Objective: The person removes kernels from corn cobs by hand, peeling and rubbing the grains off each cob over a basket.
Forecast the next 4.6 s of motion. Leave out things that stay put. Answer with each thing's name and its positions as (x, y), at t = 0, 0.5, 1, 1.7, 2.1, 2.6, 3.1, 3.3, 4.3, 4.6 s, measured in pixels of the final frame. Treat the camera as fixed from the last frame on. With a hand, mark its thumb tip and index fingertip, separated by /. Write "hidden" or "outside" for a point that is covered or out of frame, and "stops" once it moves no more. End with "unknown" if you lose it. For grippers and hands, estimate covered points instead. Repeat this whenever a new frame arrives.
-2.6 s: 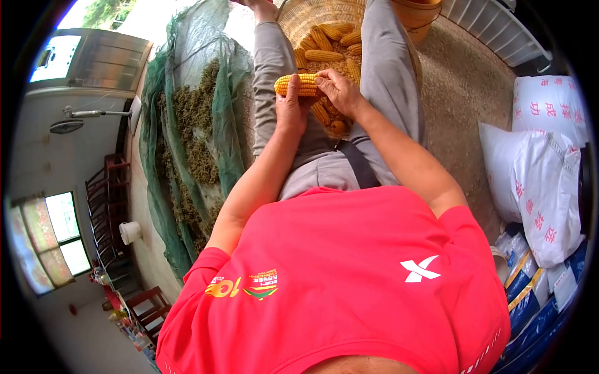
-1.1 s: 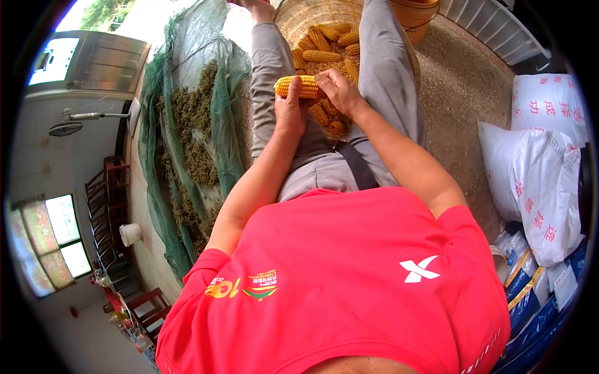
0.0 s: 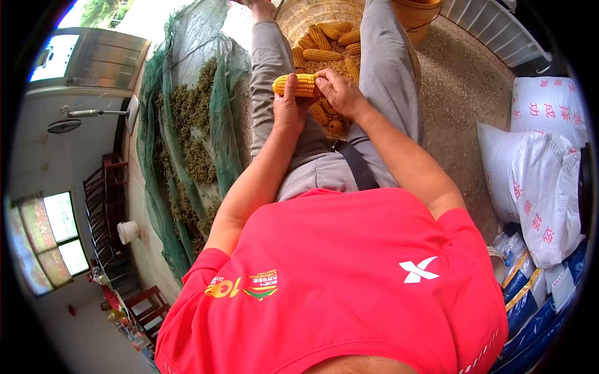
right hand: (315, 81)/(317, 77) (320, 80)/(323, 76) (323, 73)/(324, 79) (323, 73)/(327, 78) (323, 78)/(326, 77) (328, 69)/(329, 73) (331, 75)/(326, 76) (330, 72)/(326, 76) (331, 72)/(335, 77) (329, 71)/(333, 77)

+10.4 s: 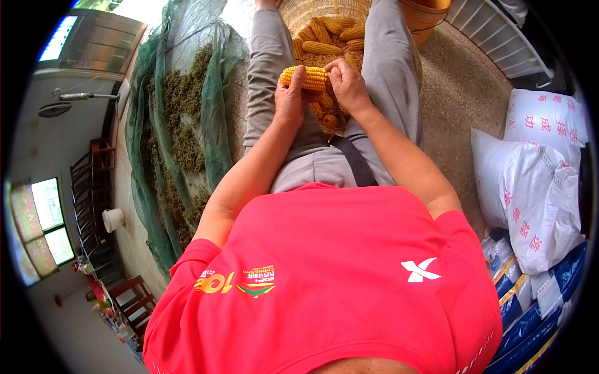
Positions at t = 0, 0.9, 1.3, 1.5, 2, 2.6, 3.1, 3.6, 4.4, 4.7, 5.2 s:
partly shelled yellow corn cob: (306, 79) (308, 76) (317, 73) stops
left hand: (298, 68)/(303, 70) (303, 68)/(304, 67) (313, 62)/(313, 65) (311, 62)/(311, 65) (311, 61)/(313, 67) (315, 62)/(314, 68) (312, 62)/(313, 66) stops

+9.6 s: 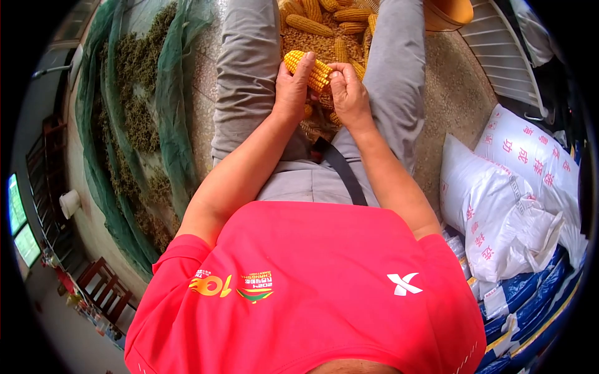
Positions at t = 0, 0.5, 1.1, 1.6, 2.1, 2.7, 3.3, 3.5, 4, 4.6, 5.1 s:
partly shelled yellow corn cob: (310, 71) (308, 70) (308, 71) (307, 71) (310, 74) (298, 80) stops
left hand: (310, 55)/(309, 59) (308, 54)/(307, 58) (309, 55)/(307, 59) (310, 55)/(305, 60) (308, 62)/(303, 61) (294, 68)/(297, 67) (299, 71)/(302, 69) (299, 70)/(298, 69) (298, 70)/(301, 69) (295, 67)/(294, 68) (295, 67)/(294, 68)
right hand: (333, 72)/(333, 68) (325, 76)/(330, 69) (335, 72)/(332, 66) (334, 66)/(334, 70) (336, 72)/(333, 69) (323, 74)/(318, 71) (331, 69)/(326, 68) (326, 72)/(323, 72) (332, 66)/(324, 71) (332, 77)/(333, 72) (325, 78)/(327, 74)

